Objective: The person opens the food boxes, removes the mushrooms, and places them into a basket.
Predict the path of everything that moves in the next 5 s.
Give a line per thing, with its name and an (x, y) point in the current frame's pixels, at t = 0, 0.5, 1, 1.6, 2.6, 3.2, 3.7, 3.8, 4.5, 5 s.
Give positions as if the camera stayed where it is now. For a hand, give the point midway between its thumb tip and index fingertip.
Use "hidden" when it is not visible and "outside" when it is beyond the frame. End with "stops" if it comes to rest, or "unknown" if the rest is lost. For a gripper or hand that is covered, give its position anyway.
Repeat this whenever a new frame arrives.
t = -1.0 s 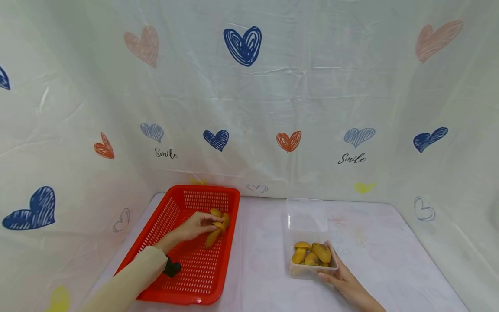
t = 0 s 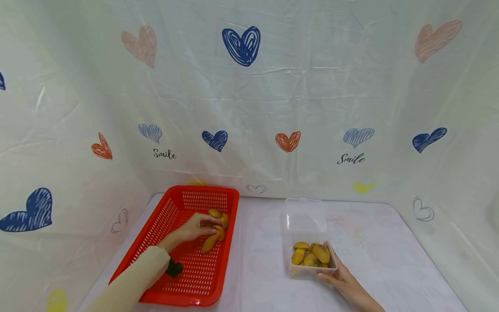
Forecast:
left hand: (215, 229) (216, 218) (237, 206) (275, 217) (317, 246) (323, 252) stops

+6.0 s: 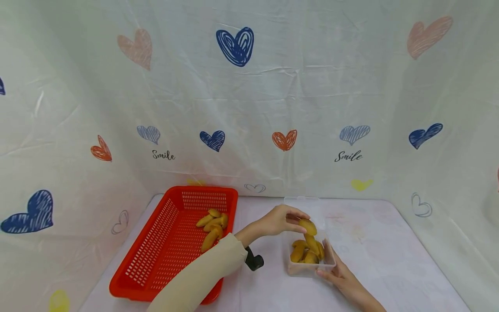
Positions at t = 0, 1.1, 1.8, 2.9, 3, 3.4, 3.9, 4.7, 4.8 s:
yellow mushroom with wide cap: (310, 235) (255, 217) (217, 216) (197, 228) (197, 228) (197, 229) (201, 228) (199, 232) (199, 232)
left hand: (307, 228) (250, 210) (210, 209) (192, 222) (192, 223) (194, 223) (200, 221) stops

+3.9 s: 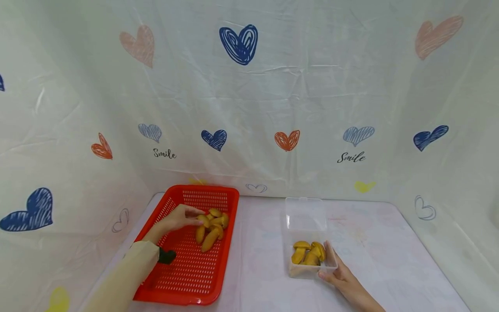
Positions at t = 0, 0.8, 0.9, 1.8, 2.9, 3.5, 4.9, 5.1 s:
left hand: (201, 221) (200, 223) (200, 224) (203, 212) (254, 209) (289, 229) (314, 264) (314, 265)

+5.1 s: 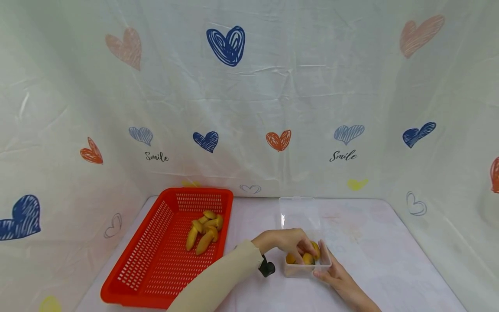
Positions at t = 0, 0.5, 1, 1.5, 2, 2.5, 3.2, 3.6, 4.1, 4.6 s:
yellow mushroom with dark-spotted cap: (308, 258) (309, 257) (308, 254) (308, 251) (296, 243) (276, 239) (231, 237) (211, 243) (193, 243) (185, 250)
left hand: (309, 264) (310, 263) (311, 255) (311, 246) (299, 237) (277, 232) (231, 229) (209, 235) (190, 235) (185, 244)

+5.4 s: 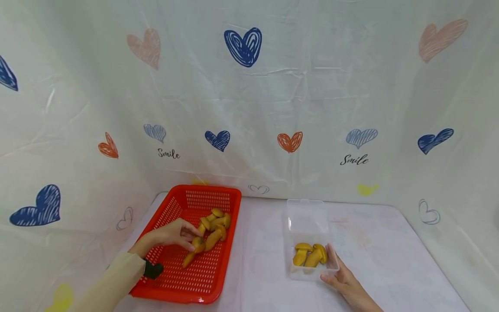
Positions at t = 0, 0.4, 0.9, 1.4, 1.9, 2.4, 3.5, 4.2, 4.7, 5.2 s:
left hand: (195, 245) (195, 238) (210, 221) (243, 212) (275, 215) (306, 234) (322, 251) stops

